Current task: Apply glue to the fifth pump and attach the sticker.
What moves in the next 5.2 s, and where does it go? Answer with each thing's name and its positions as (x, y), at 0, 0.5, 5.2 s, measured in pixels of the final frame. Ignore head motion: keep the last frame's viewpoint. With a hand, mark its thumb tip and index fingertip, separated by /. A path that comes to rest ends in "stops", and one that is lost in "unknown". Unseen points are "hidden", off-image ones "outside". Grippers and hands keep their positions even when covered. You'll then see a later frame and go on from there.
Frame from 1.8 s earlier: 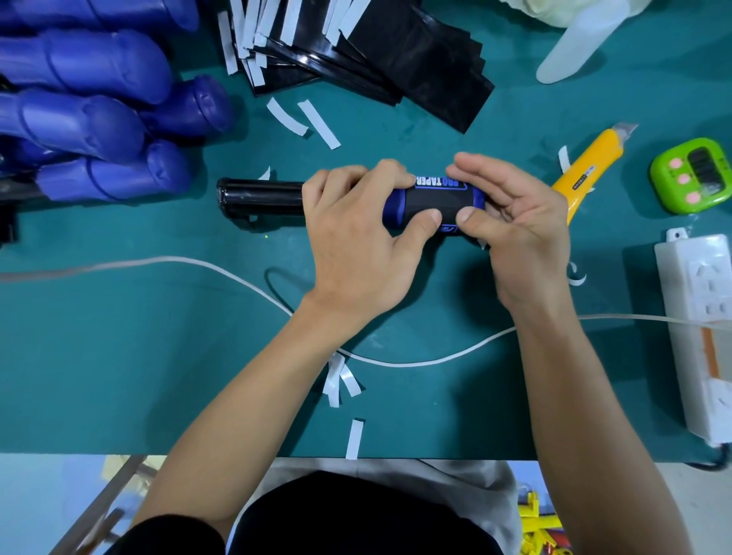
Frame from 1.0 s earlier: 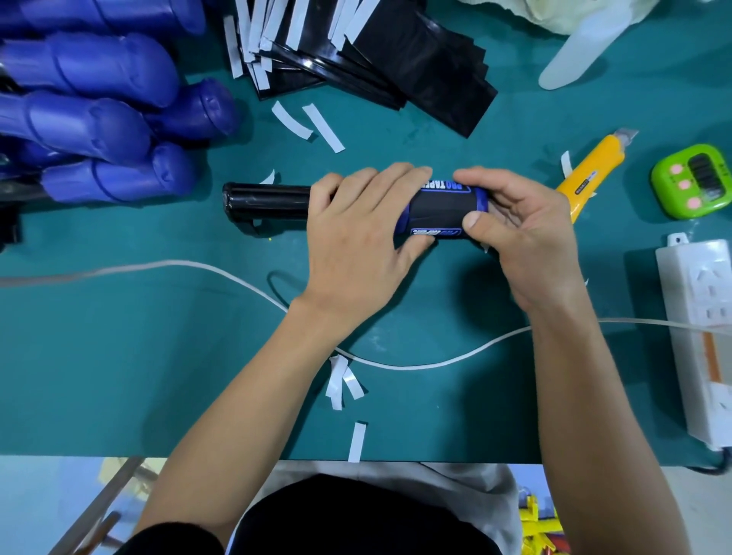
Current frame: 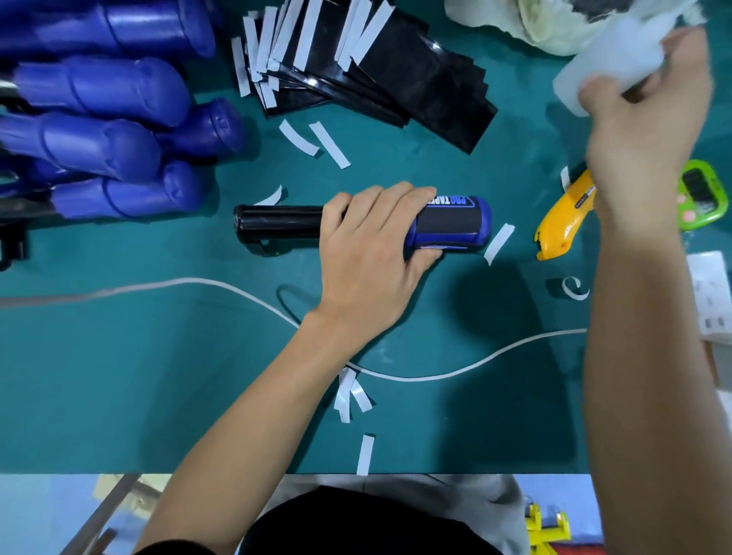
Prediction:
translucent white glue bottle: (612, 63) (573, 166) hidden
right hand: (592, 88)/(631, 71) (573, 175)/(572, 134) unknown

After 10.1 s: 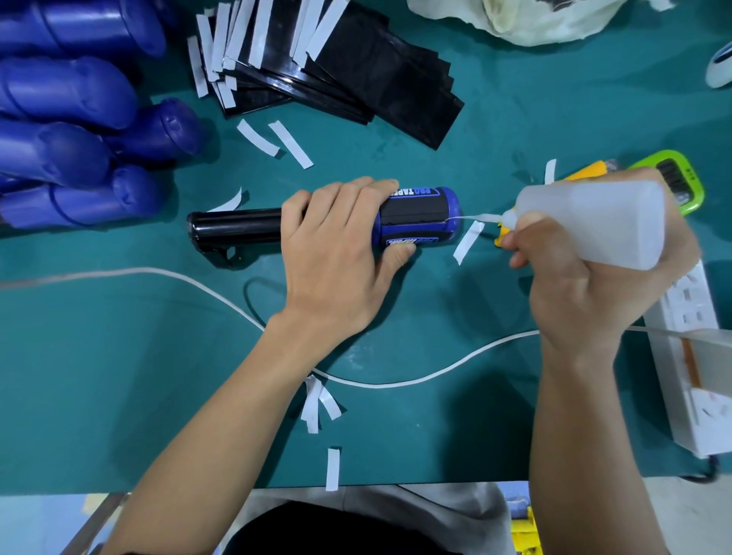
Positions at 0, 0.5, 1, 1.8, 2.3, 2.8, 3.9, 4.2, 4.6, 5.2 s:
translucent white glue bottle: hidden (664, 178) hidden hidden (527, 86) stops

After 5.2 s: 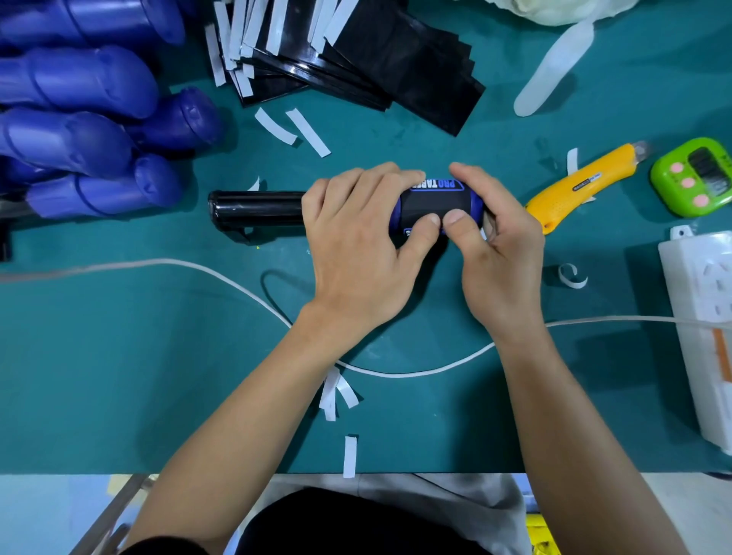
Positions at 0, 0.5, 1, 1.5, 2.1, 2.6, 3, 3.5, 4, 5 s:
left hand: (431, 208)/(416, 180) (428, 211)/(416, 180) (428, 211)/(416, 180) (416, 217)/(406, 167) (408, 211)/(406, 179) (407, 212)/(406, 182) (395, 219)/(402, 183) (397, 199)/(399, 176) (395, 194)/(379, 166) (398, 197)/(387, 166)
right hand: (455, 217)/(453, 172) (470, 220)/(457, 168) (465, 221)/(455, 169) (452, 225)/(453, 176) (453, 226)/(453, 178) (434, 217)/(451, 175) (443, 226)/(445, 178) (452, 214)/(446, 177) (449, 202)/(443, 177) (445, 209)/(444, 178)

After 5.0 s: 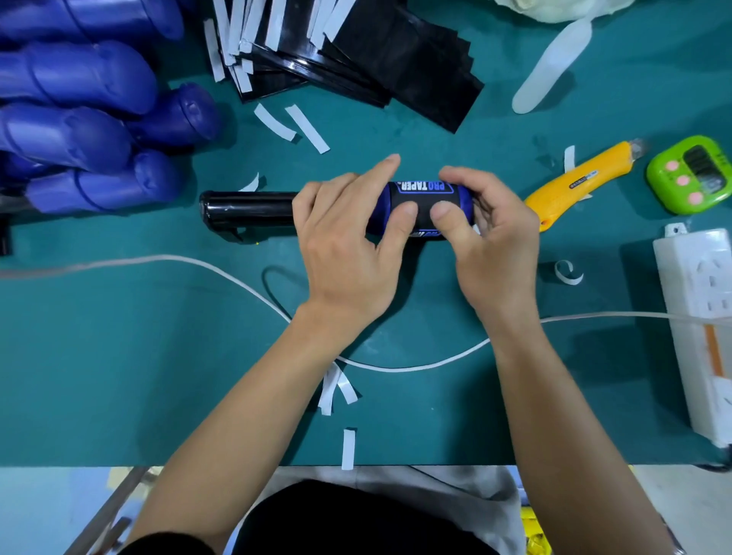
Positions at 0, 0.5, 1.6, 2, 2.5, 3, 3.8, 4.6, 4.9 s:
blue and black pump with ProTaper sticker: (337, 209) (335, 200) (433, 244) (449, 245) (449, 247) (447, 249) (458, 258) (472, 200) (471, 164)
left hand: (397, 194)/(386, 163) (329, 232)/(340, 172) (409, 198)/(398, 223) (416, 204)/(410, 213) (413, 200)/(405, 213) (413, 201)/(405, 215) (405, 203)/(381, 138) (380, 224)/(343, 150) (379, 225)/(364, 170)
right hand: (443, 206)/(442, 175) (408, 238)/(436, 188) (409, 135)/(387, 131) (436, 131)/(402, 139) (431, 150)/(398, 131) (412, 191)/(399, 118) (430, 133)/(372, 123) (511, 226)/(482, 197) (491, 168)/(469, 153)

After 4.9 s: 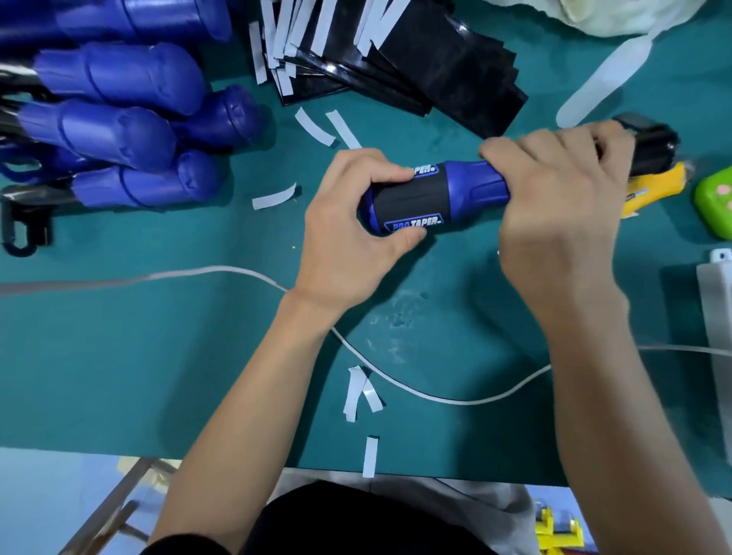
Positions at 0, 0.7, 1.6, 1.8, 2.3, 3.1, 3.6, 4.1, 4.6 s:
blue and black pump with ProTaper sticker: (515, 177) (501, 191) (500, 189) (498, 189) (497, 187) (500, 186) (502, 221) (499, 231) (491, 230)
yellow utility knife: (650, 190) (650, 190) (650, 190) (650, 190) (650, 190) (650, 190) (639, 185) (587, 171) (593, 176)
left hand: (414, 233)/(404, 178) (405, 207)/(412, 190) (405, 209)/(409, 184) (404, 208)/(404, 183) (398, 210)/(398, 183) (421, 219)/(423, 165) (329, 157)/(393, 179) (342, 156)/(390, 221) (419, 211)/(398, 182)
right hand: (535, 183)/(511, 165) (428, 192)/(436, 171) (421, 198)/(436, 171) (421, 199)/(436, 172) (438, 198)/(434, 150) (496, 213)/(486, 167) (495, 229)/(491, 192) (494, 227)/(494, 223) (488, 218)/(478, 180)

